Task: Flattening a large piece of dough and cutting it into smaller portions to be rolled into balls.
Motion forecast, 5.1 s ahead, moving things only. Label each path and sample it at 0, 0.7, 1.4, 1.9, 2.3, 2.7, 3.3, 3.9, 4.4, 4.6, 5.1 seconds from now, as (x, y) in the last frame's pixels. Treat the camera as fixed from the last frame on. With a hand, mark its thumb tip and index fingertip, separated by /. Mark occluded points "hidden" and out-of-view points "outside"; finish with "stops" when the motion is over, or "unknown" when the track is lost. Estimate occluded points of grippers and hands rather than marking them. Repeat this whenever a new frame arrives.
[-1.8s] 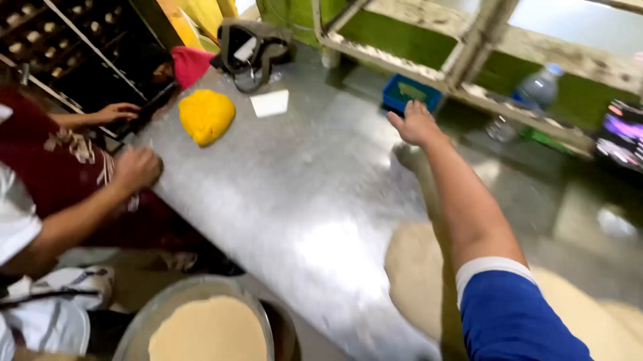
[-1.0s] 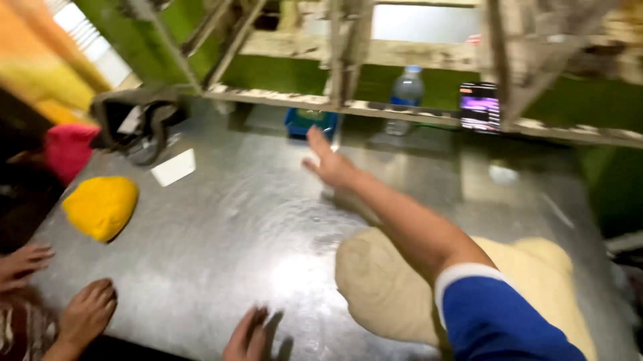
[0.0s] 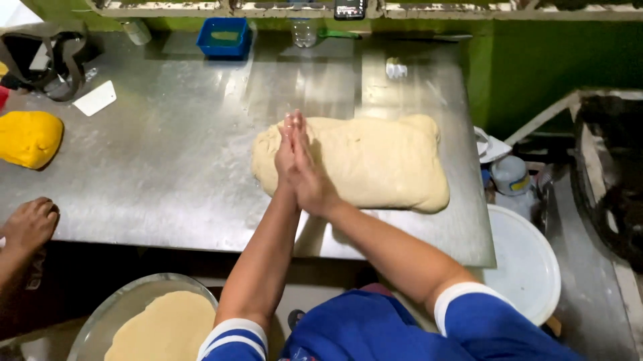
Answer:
large pale dough slab: (354, 163) (347, 160) (349, 155) (343, 153) (349, 152) (360, 161) (355, 166) (352, 161) (331, 146) (327, 146) (325, 143)
left hand: (288, 132)/(301, 119) (315, 126)/(310, 113) (288, 140)/(279, 122) (309, 164)/(279, 128) (323, 182)/(298, 147) (384, 139)/(370, 114) (382, 126)/(372, 126) (357, 130)/(351, 112) (293, 166)/(280, 139) (254, 106)/(254, 112) (235, 27)/(231, 36)
right hand: (285, 162)/(295, 123) (312, 123)/(327, 127) (280, 125)/(284, 126) (286, 108)/(290, 104) (370, 148)/(379, 123) (386, 141)/(375, 127) (384, 130)/(374, 126) (362, 119)/(366, 105) (281, 116)/(300, 103) (264, 160)/(271, 130) (261, 185)/(273, 144)

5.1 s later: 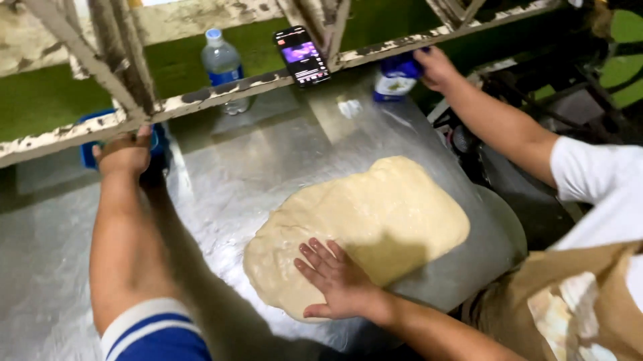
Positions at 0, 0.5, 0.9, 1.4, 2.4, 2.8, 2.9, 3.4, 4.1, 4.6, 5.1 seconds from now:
large pale dough slab: (357, 233) (376, 228) (365, 234) (350, 228) (373, 237) (369, 232) (364, 226) (353, 230) (332, 232) (333, 211) (367, 173)
left hand: (148, 126)/(139, 135) (344, 235)/(344, 215) (419, 239)/(410, 210) (452, 184)/(431, 164) (429, 281)/(412, 238) (397, 275)/(376, 235) (384, 258)/(365, 221) (348, 293)/(335, 262) (320, 347)/(312, 306) (322, 259)/(336, 233) (299, 201)/(285, 186)
right hand: (307, 315)/(297, 261) (352, 191)/(325, 185) (411, 248)/(425, 223) (426, 212)/(446, 187) (407, 229)/(385, 194) (395, 274)/(382, 233) (382, 233)/(374, 217) (358, 284)/(362, 241) (357, 305)/(355, 268) (380, 250)/(376, 215) (418, 133)/(412, 115)

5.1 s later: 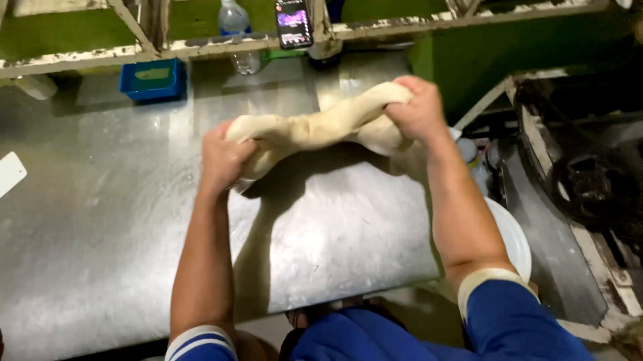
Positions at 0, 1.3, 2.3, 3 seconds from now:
large pale dough slab: (321, 132) (325, 218) (337, 217) (339, 218)
left hand: (260, 146)/(253, 132) (353, 251)/(335, 210) (347, 232)/(328, 193) (291, 221)/(262, 201)
right hand: (390, 112)/(386, 93) (343, 215)/(351, 188) (361, 237)/(369, 201) (376, 191)/(380, 166)

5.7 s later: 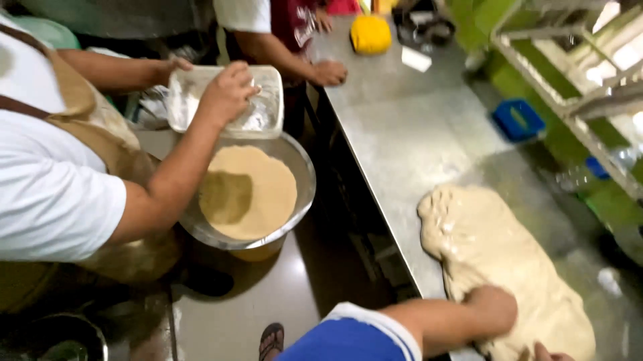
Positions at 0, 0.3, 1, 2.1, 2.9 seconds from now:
large pale dough slab: (502, 266) (502, 267) (525, 287) (500, 264) (516, 284)
left hand: (514, 270)/(504, 286) (505, 340)/(508, 308) (486, 358)/(499, 319) (476, 271)/(484, 246) (471, 225)/(449, 197)

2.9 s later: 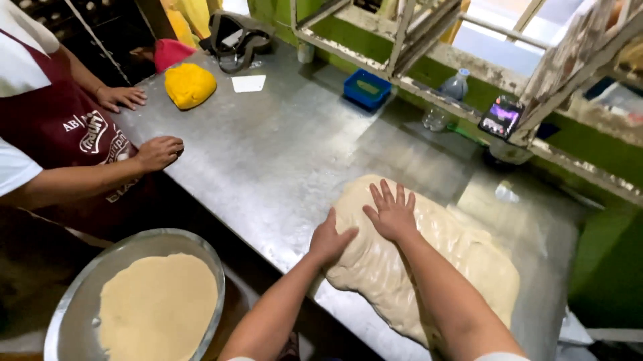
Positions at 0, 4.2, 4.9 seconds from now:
large pale dough slab: (422, 261) (409, 249) (417, 250)
left hand: (358, 230)/(332, 209) (427, 160)/(446, 139) (390, 260)/(401, 237)
right hand: (363, 205)/(372, 186) outside (551, 195)/(555, 193)

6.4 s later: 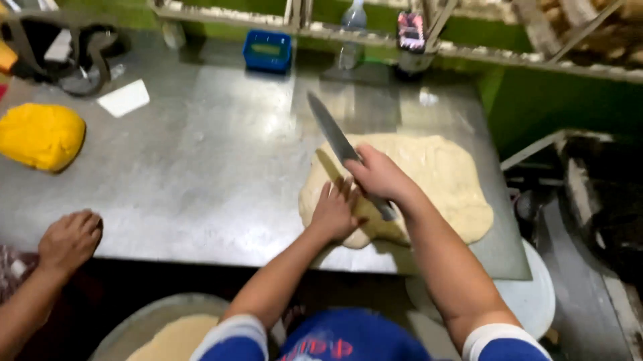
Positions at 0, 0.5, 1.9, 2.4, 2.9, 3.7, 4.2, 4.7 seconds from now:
large kitchen knife: (347, 152) (374, 211) (467, 255) (330, 198) (422, 275) (503, 237) (374, 203) (333, 216)
small pale dough piece: hidden hidden hidden (346, 242) (347, 265) (447, 129) stops
left hand: (362, 226)/(355, 199) (305, 255)/(286, 235) (402, 115)/(372, 90) (348, 229)/(333, 220) (357, 254)/(352, 244) (434, 212)/(425, 193) (332, 170)/(317, 163) (313, 186)/(310, 183)
right hand: (349, 171)/(352, 167) (374, 226)/(377, 223) (476, 273)/(481, 274) (352, 217)/(354, 211) (453, 298)/(460, 298) (508, 254)/(515, 260) (374, 209)/(377, 208) (340, 233)/(342, 234)

